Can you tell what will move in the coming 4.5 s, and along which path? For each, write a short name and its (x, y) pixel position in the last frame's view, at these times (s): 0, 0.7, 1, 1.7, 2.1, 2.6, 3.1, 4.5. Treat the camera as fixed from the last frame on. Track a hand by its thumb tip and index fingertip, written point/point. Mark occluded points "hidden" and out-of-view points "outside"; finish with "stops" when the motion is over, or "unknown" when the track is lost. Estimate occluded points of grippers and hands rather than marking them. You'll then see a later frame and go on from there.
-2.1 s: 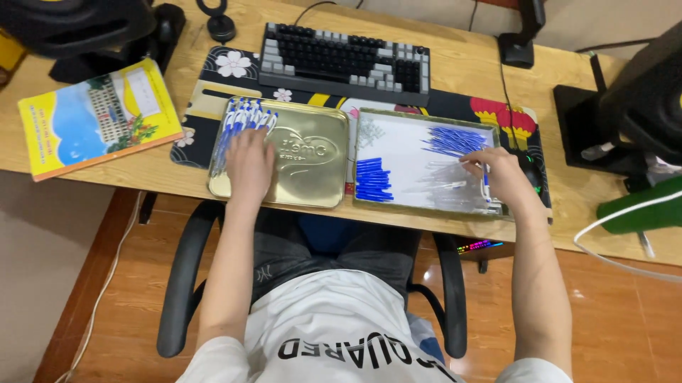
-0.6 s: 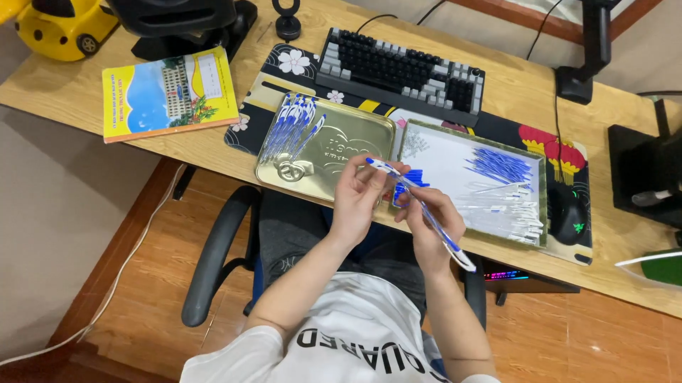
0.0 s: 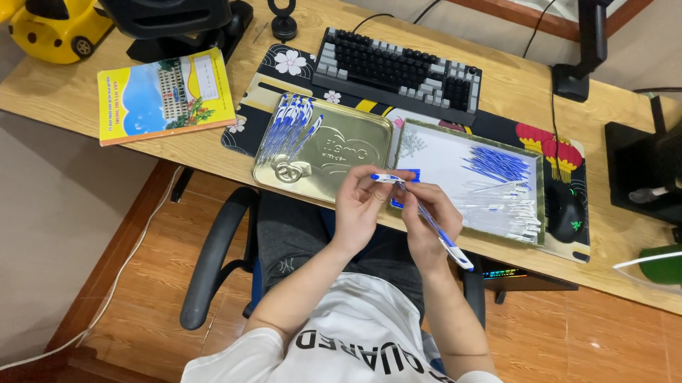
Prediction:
blue and white ballpoint pen: (439, 234) (489, 238) (427, 193) (450, 191) (522, 185) (477, 158) (441, 184) (511, 195)
blue and white ballpoint pen: (390, 180) (407, 176) (365, 157) (431, 157) (512, 135) (451, 117) (405, 142) hidden
thin blue ink refill: hidden hidden hidden hidden (427, 173) (399, 167) (393, 165) hidden
left hand: (390, 181)/(384, 169) (403, 180)/(408, 171) (366, 164)/(369, 148) (400, 179)/(402, 181) (401, 195)/(399, 193) (379, 193)/(380, 192) (385, 182)/(389, 185) (305, 130)/(306, 131)
right hand: (408, 192)/(407, 187) (481, 189)/(462, 178) (411, 172)/(407, 170) (423, 151)/(416, 156) (515, 129)/(489, 129) (437, 131)/(436, 135) (394, 160)/(409, 177) (497, 175)/(495, 169)

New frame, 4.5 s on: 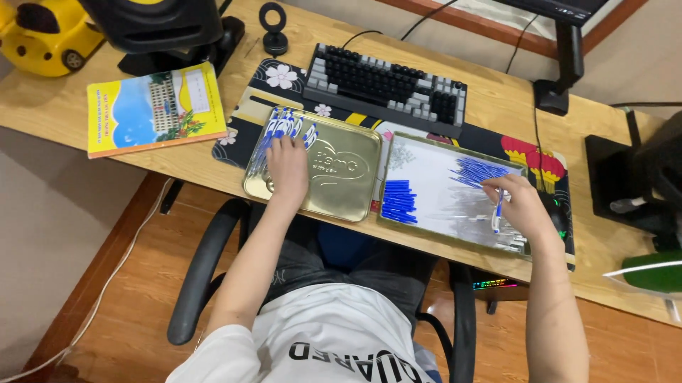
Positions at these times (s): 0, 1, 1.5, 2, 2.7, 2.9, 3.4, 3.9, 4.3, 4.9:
blue and white ballpoint pen: (498, 211) (430, 243) (433, 246) (430, 240) (450, 232) (437, 217) (417, 213) (548, 240) (550, 233) (552, 233)
blue and white ballpoint pen: hidden (380, 183) (383, 191) (399, 194) (392, 194) (384, 193) (366, 189) (344, 199) (305, 190) (329, 192)
left hand: (297, 146)/(298, 147) (385, 186)/(389, 170) (388, 195)/(389, 179) (403, 199)/(404, 187) (395, 198)/(399, 190) (394, 197)/(390, 189) (379, 193)/(371, 186) (362, 189)/(363, 192) (299, 181)/(314, 186) (330, 183)/(338, 187)
right hand: (484, 191)/(482, 185) (398, 204)/(400, 200) (397, 205)/(396, 200) (416, 198)/(416, 186) (431, 193)/(430, 189) (419, 190)/(419, 185) (397, 196)/(398, 191) (540, 218)/(564, 206) (552, 212)/(571, 201) (553, 211)/(574, 202)

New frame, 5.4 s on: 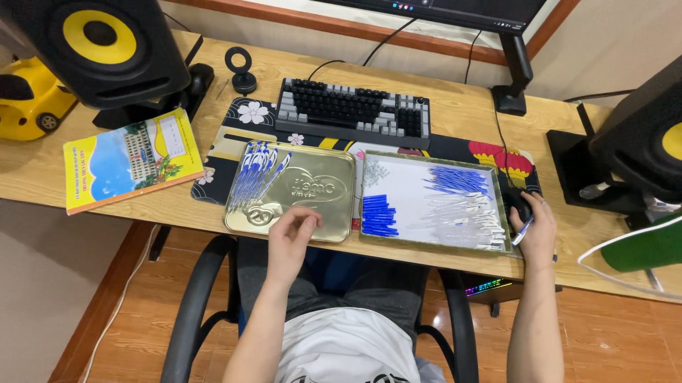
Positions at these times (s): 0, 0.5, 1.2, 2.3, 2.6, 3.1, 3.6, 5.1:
blue and white ballpoint pen: (522, 231) (530, 248) (423, 236) (405, 187) (417, 184) (461, 193) (508, 233) (431, 271)
blue and white ballpoint pen: (318, 222) (325, 233) (407, 190) (387, 174) (387, 154) (447, 174) hidden hidden
left hand: (314, 214)/(322, 217) (322, 215)/(327, 211) (388, 225)/(390, 225) (342, 214)/(345, 213) (339, 213)/(345, 213) (360, 226)/(369, 223) (316, 197)/(324, 192) (349, 217)/(348, 208)
right hand: (512, 209)/(522, 194) (546, 214)/(537, 209) (403, 190)/(398, 193) (381, 181)/(382, 182) (379, 164)/(379, 167) (464, 177)/(460, 180) (486, 219)/(485, 219) (404, 225)/(386, 214)

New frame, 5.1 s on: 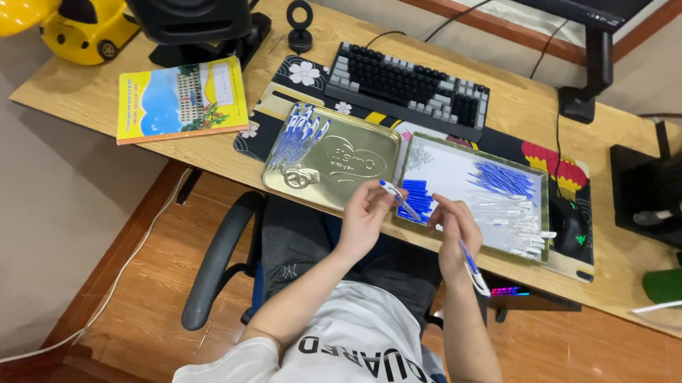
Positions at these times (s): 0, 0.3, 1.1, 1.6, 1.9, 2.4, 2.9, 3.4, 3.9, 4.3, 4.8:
blue and white ballpoint pen: (471, 264) (464, 257) (471, 260) (485, 252) (434, 235) (449, 232) (526, 226) (480, 197) (455, 177) (482, 197) (530, 222)
blue and white ballpoint pen: (400, 199) (412, 198) (415, 204) (393, 190) (366, 170) (435, 182) (524, 165) (471, 143) (428, 135) (470, 149) hidden
thin blue ink refill: hidden hidden hidden hidden hidden hidden (444, 192) (424, 183) (382, 169) hidden hidden
left hand: (392, 195)/(392, 185) (410, 202)/(409, 184) (412, 205)/(413, 191) (381, 192)/(397, 182) (364, 180)/(367, 163) (401, 193)/(396, 193) (419, 207)/(420, 208) (400, 201)/(400, 202) (369, 188)/(377, 195) (386, 190)/(393, 186) (325, 169)/(332, 163)
right hand: (452, 213)/(433, 199) (426, 218)/(429, 213) (444, 210)/(435, 201) (461, 192)/(462, 192) (407, 211)/(406, 202) (431, 186)/(430, 183) (507, 164)/(520, 173) (448, 157)/(467, 164) (413, 148)/(430, 155) (480, 165)/(484, 167) (537, 210)/(527, 205)

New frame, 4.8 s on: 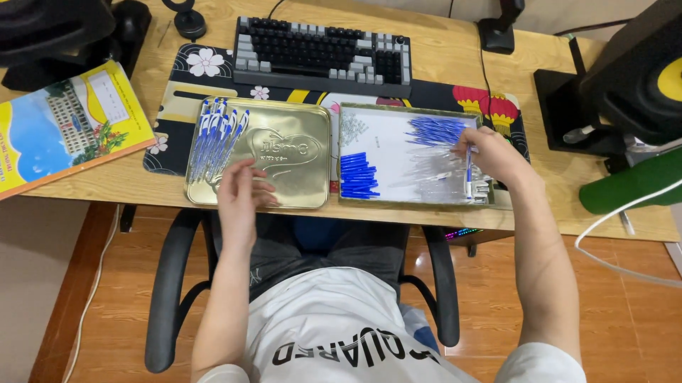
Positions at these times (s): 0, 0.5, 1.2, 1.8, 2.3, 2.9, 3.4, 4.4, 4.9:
blue and white ballpoint pen: (469, 170) (474, 190) (410, 197) (421, 240) (397, 238) (390, 239) (400, 242) (387, 236) (392, 193)
blue and white ballpoint pen: hidden (214, 137) (324, 182) (338, 206) (339, 198) (345, 202) (336, 197) (339, 206) (291, 187)
left hand: (245, 170)/(251, 161) (220, 141)/(211, 126) (306, 194)/(312, 182) (331, 196)/(335, 180) (339, 199)/(340, 189) (354, 204)/(353, 189) (333, 199)/(333, 186) (357, 207)/(355, 195) (293, 191)/(293, 177)
right hand: (473, 157)/(463, 154) (467, 180)/(464, 175) (381, 173)/(381, 159) (397, 193)/(364, 189) (356, 207)/(360, 200) (366, 199)/(358, 192) (357, 214)/(357, 208) (353, 200)/(354, 195) (358, 175)/(357, 168)

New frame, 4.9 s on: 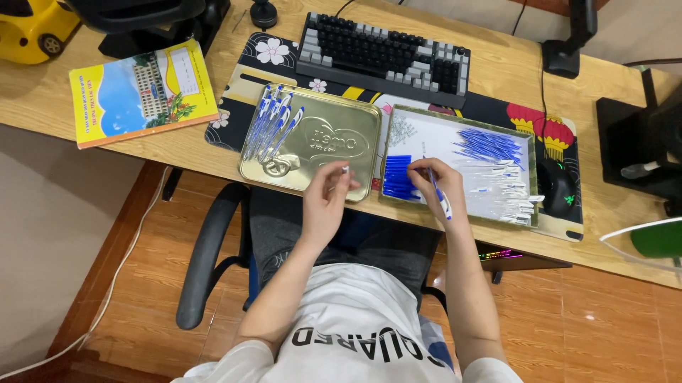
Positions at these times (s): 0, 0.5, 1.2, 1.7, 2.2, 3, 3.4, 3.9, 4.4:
blue and white ballpoint pen: (439, 195) (443, 214) (480, 191) (469, 189) (439, 172) (518, 188) (525, 195) (438, 224) (479, 245)
blue and white ballpoint pen: (344, 172) (397, 166) (443, 154) (437, 139) hidden hidden hidden hidden hidden
blue and white ballpoint pen: hidden (288, 132) (288, 132) (288, 132) (288, 132) (288, 132) (303, 123) (394, 187) (390, 180)
thin blue ink refill: hidden hidden (404, 193) (402, 179) (363, 162) hidden hidden hidden hidden
left hand: (346, 176)/(347, 164) (363, 173)/(360, 171) (400, 203)/(400, 201) (389, 198)/(390, 200) (375, 185)/(381, 187) (330, 142)/(326, 126) (304, 136)/(293, 128) (393, 195)/(396, 181) (380, 178)/(380, 165)
right hand: (407, 172)/(408, 166) (406, 184)/(400, 178) (430, 147)/(426, 149) (417, 151)/(417, 151) (401, 138)/(394, 135) (504, 167)/(500, 160) (506, 179)/(504, 167) (406, 190)/(407, 172) (451, 196)/(415, 187)

